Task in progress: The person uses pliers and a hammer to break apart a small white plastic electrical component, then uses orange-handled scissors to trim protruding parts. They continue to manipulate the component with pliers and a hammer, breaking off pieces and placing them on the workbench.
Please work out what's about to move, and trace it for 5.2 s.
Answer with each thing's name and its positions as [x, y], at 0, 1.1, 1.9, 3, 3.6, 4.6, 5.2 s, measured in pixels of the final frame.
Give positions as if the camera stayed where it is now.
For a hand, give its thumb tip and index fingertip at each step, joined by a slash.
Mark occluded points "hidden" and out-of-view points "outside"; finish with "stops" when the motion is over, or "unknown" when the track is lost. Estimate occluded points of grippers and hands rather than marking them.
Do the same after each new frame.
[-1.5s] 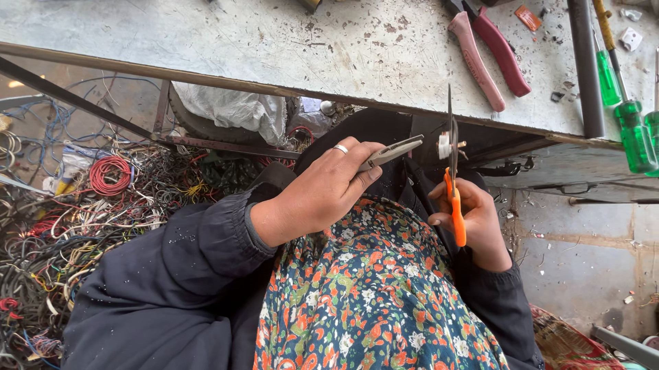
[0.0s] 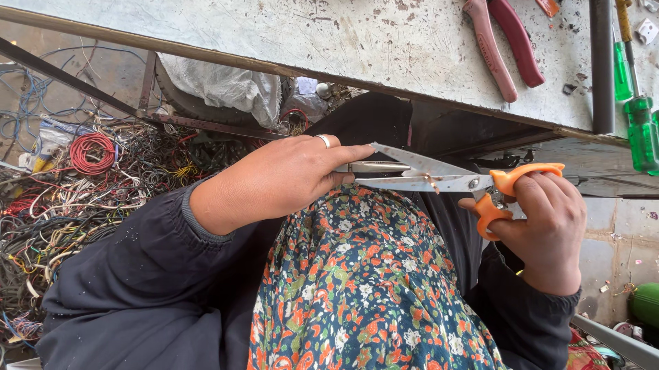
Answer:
orange-handled scissors: [476, 184] [468, 203] outside outside outside outside outside
metal long-nose pliers: [355, 166] [374, 189] outside outside outside outside outside
small round white plastic component: [414, 175] [420, 190] hidden hidden hidden outside outside
left hand: [348, 183]/[371, 146] [383, 211]/[359, 194] outside outside outside outside outside
right hand: [472, 205]/[515, 200] [493, 230]/[508, 212] [540, 35]/[592, 25] outside outside outside outside

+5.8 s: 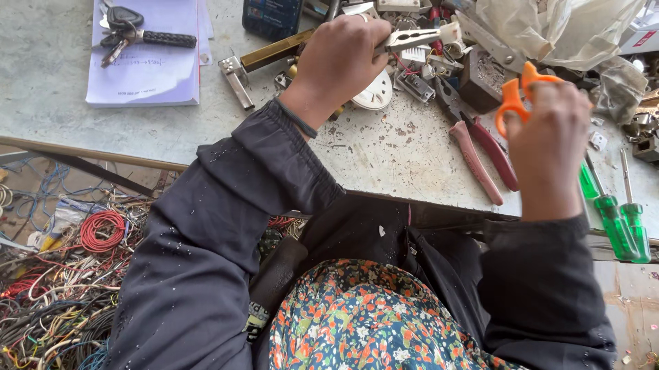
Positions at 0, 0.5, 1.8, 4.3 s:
metal long-nose pliers: [397, 40] [408, 69] [414, 99] hidden
small round white plastic component: [451, 35] [452, 86] [445, 126] hidden
left hand: [387, 51]/[381, 42] [395, 65]/[391, 57] [409, 76]/[404, 75] [411, 87]/[402, 85]
right hand: [508, 114]/[531, 94] [449, 110]/[459, 82] [442, 140]/[459, 125] outside

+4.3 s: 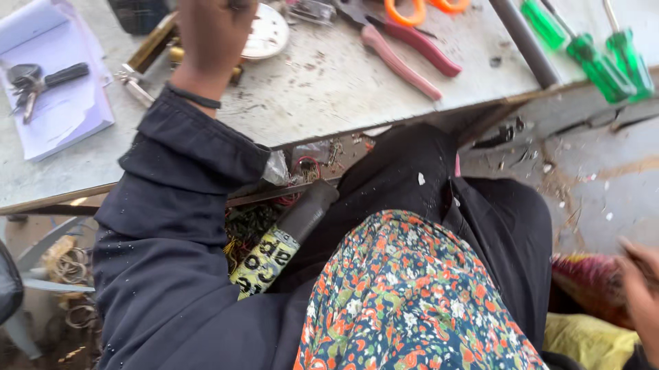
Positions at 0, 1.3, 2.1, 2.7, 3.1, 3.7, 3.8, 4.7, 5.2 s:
orange-handled scissors: [417, 8] [417, 8] [417, 8] outside outside outside outside outside outside
metal long-nose pliers: hidden outside outside outside outside outside outside [222, 8] outside
white rectangular electrical switch: [311, 10] [311, 10] [311, 10] [311, 10] [311, 10] [311, 10] [311, 10] [311, 10] [275, 5]
left hand: outside/[239, 2] outside outside outside outside outside [227, 10]/outside [223, 23]/outside outside
right hand: [597, 246]/[601, 222] outside outside outside outside outside outside outside outside

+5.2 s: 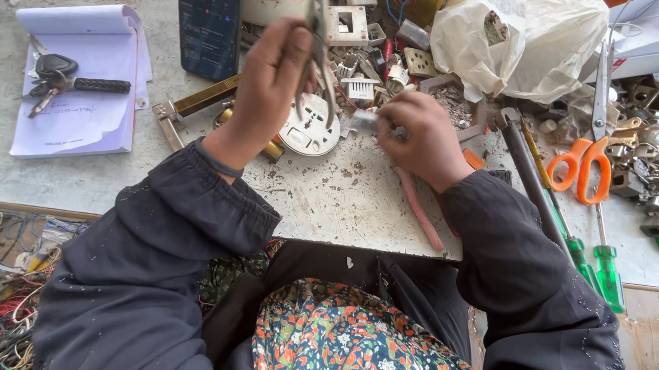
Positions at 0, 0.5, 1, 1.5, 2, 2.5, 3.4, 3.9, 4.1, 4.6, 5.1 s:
metal long-nose pliers: [318, 46] [351, 92] [378, 115] [394, 115] [392, 117] [395, 118] [379, 96] [389, 79] [392, 84] [396, 87] [402, 82]
dark claw hammer: [529, 180] [529, 180] [529, 180] [529, 180] [529, 180] [529, 180] [529, 180] [553, 170] [541, 156] [547, 115] [535, 118]
white rectangular electrical switch: [367, 122] [403, 101] [434, 102] [456, 81] [445, 79] [464, 76] [448, 86] [439, 86] [438, 93] [438, 95] [451, 91]
left hand: [308, 40]/[324, 39] [347, 83]/[357, 76] [366, 129]/[384, 98] [369, 141]/[393, 105] [374, 144]/[393, 104] [375, 167]/[374, 114] [376, 120]/[371, 78] [364, 85]/[382, 61] [360, 78]/[387, 67] [364, 77]/[390, 71] [363, 75]/[393, 71]
right hand: [384, 123]/[382, 116] [424, 110]/[429, 79] [441, 113]/[445, 85] [449, 97]/[474, 57] [437, 98]/[455, 64] [448, 93]/[476, 56] [542, 139]/[566, 125] [529, 160]/[547, 144] [527, 167]/[553, 130] [532, 142]/[539, 126] [515, 143]/[527, 113]

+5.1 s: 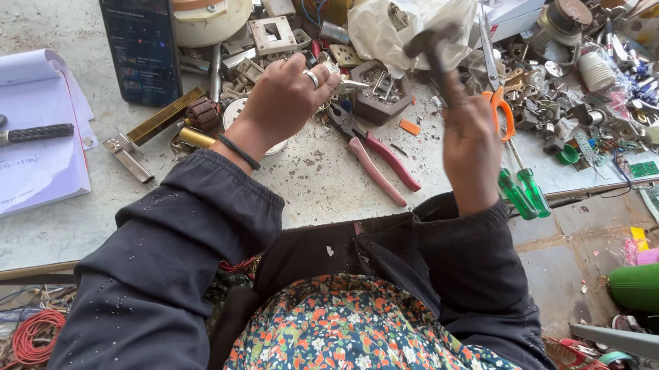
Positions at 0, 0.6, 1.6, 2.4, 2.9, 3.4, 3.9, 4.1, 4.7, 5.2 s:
metal long-nose pliers: [344, 83] [340, 79] [332, 77] [317, 90] [321, 92] [322, 86] [328, 89] [327, 95] [326, 98] [323, 90]
dark claw hammer: [447, 87] [448, 89] hidden hidden hidden hidden hidden hidden [447, 117] [447, 117]
white rectangular electrical switch: [383, 84] [383, 84] [383, 64] [367, 73] [363, 71] [367, 63] [375, 68] [370, 76] [369, 77] [365, 72]
left hand: [311, 84]/[334, 76] [307, 81]/[330, 65] [301, 80]/[308, 68] [298, 103]/[310, 76] [316, 108]/[307, 85] [328, 103]/[310, 83] [307, 99]/[323, 77] [305, 100]/[325, 78] [312, 111]/[311, 94] [337, 107]/[301, 100]
right hand: [442, 112]/[444, 88] [446, 113]/[451, 85] [379, 74]/[382, 44] [384, 74]/[381, 67] [382, 70]/[375, 67] [387, 68]/[381, 60] [388, 65]/[378, 55] [379, 72]/[368, 61] [380, 75]/[364, 61] [437, 83]/[448, 73]

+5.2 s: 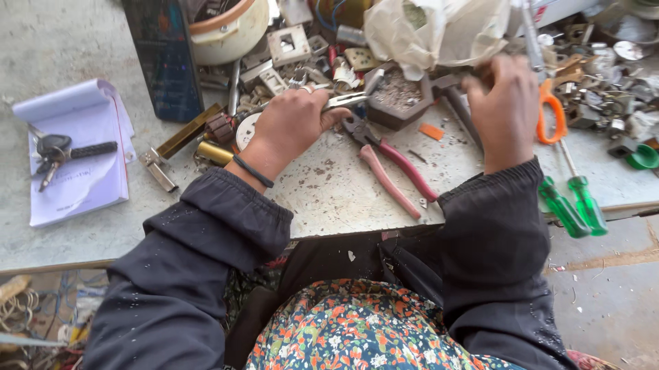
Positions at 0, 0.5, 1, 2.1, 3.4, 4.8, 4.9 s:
metal long-nose pliers: [336, 102] [372, 81] [360, 88] [359, 87] hidden [342, 105] [341, 106]
dark claw hammer: [468, 123] [507, 129] [476, 64] [481, 57] hidden hidden hidden
white rectangular electrical switch: [374, 82] [397, 68] [384, 77] [387, 79] [366, 71] [385, 66] [386, 65]
left hand: [349, 118]/[315, 113] [374, 88]/[334, 115] [369, 93]/[335, 121] [366, 90]/[336, 111] [366, 75]/[363, 63] [341, 121]/[314, 89] [340, 128]/[309, 97]
right hand: [462, 84]/[476, 71] [477, 107]/[487, 92] [451, 80]/[459, 48] [468, 72]/[470, 65] [392, 75]/[383, 68] [394, 74]/[391, 53] [395, 74]/[392, 53]

